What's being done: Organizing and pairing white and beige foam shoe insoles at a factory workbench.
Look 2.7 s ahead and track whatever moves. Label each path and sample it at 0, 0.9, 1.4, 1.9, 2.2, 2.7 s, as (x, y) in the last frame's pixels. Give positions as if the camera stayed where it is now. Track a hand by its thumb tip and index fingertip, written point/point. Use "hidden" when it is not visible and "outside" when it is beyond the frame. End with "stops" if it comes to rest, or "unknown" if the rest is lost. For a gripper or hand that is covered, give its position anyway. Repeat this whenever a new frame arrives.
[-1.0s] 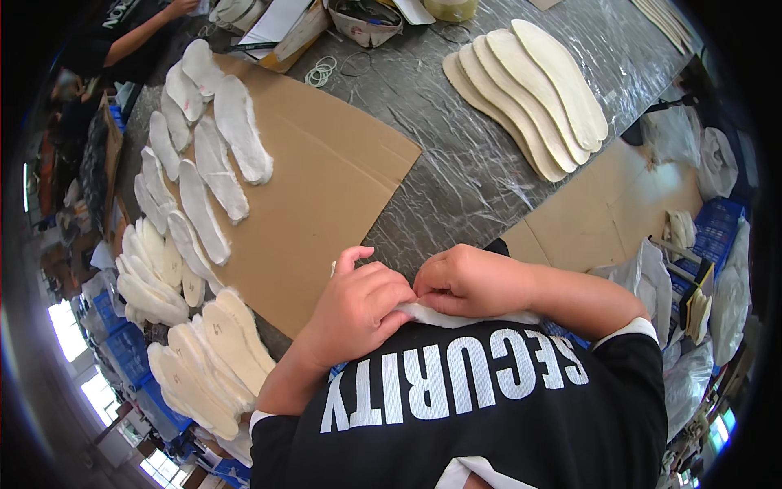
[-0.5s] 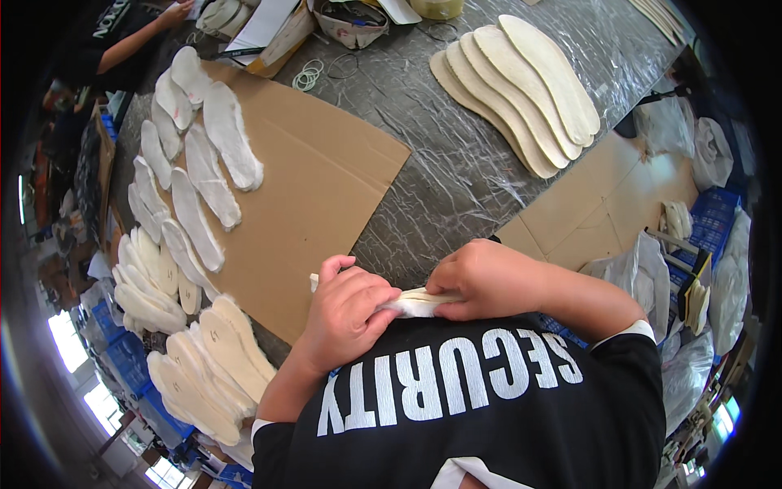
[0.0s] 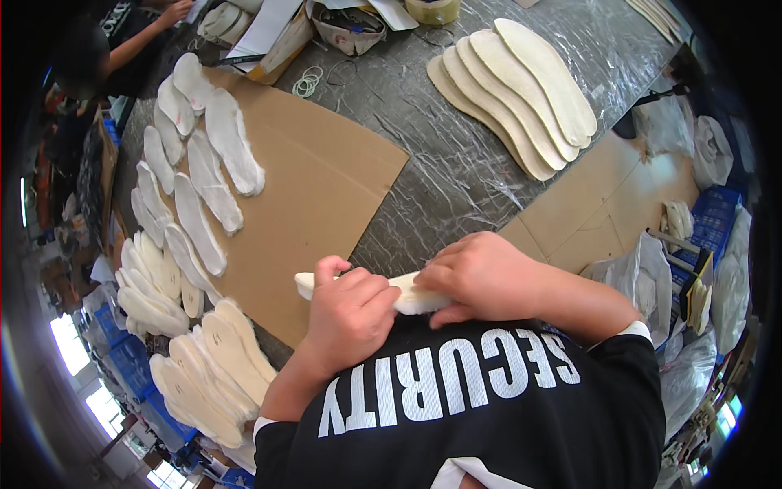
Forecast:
beige insole with white fleece lining: (401, 291) (398, 248) (442, 183) (470, 180) (463, 178) (450, 177)
left hand: (387, 310)/(394, 297) (386, 287)/(396, 272) (439, 208)/(419, 180) (487, 187)/(442, 133) (474, 178)/(426, 135) (426, 171)/(393, 143)
right hand: (441, 315)/(436, 287) (438, 261)/(446, 222) (466, 155)/(402, 172) (462, 170)/(420, 185) (467, 157)/(433, 159) (483, 163)/(466, 168)

